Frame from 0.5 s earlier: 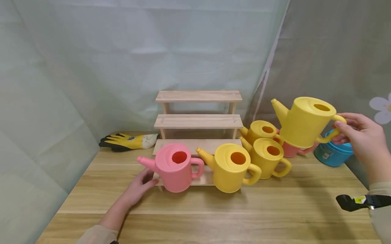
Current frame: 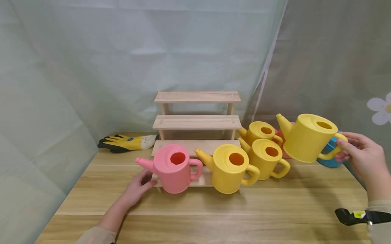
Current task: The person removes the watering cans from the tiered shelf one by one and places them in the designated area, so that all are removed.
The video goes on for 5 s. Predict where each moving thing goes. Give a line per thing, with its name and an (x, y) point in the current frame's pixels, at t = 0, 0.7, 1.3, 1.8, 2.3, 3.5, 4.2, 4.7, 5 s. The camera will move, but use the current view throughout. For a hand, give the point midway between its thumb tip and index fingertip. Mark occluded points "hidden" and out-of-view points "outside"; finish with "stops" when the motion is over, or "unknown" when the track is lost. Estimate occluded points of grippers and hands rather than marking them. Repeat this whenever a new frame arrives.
light yellow watering can: (309, 138) (311, 154) (307, 162) (303, 164) (301, 163) (300, 163) (304, 162) stops
right hand: (333, 138) (330, 153) (325, 162) (319, 165) (318, 166) (318, 162) (313, 145) (281, 143) (265, 149)

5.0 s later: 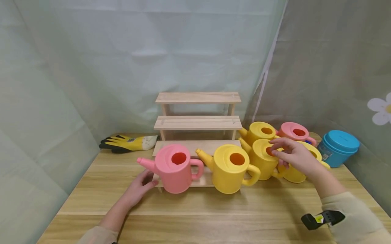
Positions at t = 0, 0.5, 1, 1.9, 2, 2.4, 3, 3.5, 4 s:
yellow watering can: (230, 169) (230, 169) (230, 169) (230, 169) (230, 169) (236, 170) (257, 174) (271, 179) (271, 186)
right hand: (265, 149) (250, 159) (248, 167) (245, 171) (246, 171) (250, 169) (273, 172) (288, 179) (289, 185)

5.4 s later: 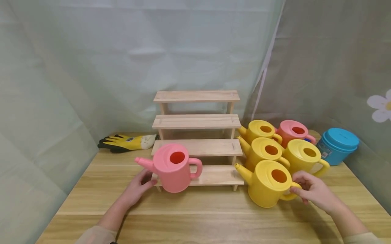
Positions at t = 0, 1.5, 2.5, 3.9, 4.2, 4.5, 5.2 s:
pink watering can: (172, 168) (172, 168) (172, 168) (174, 167) (179, 165) (183, 163) (216, 155)
right hand: (285, 186) (236, 159) (196, 163) (183, 161) (188, 159) (193, 158) (230, 148)

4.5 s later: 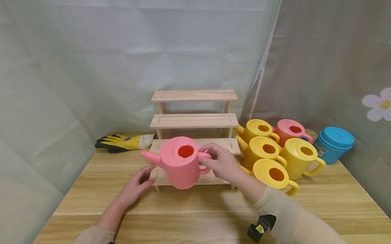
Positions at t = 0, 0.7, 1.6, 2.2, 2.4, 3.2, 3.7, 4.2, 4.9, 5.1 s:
pink watering can: (181, 163) (214, 154) (263, 140) (288, 144) (296, 146) (321, 160) (326, 167) (327, 177) (321, 182) (319, 184)
right hand: (191, 157) (227, 147) (282, 135) (309, 140) (319, 142) (348, 155) (352, 163) (352, 173) (342, 181) (340, 183)

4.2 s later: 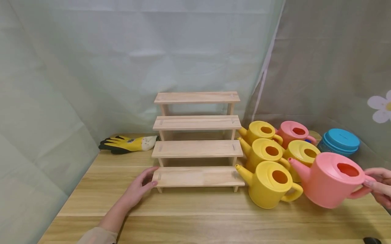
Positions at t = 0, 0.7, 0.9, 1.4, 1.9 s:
pink watering can: (332, 180) (326, 185) (324, 187) stops
right hand: (358, 176) (348, 184) (345, 186) stops

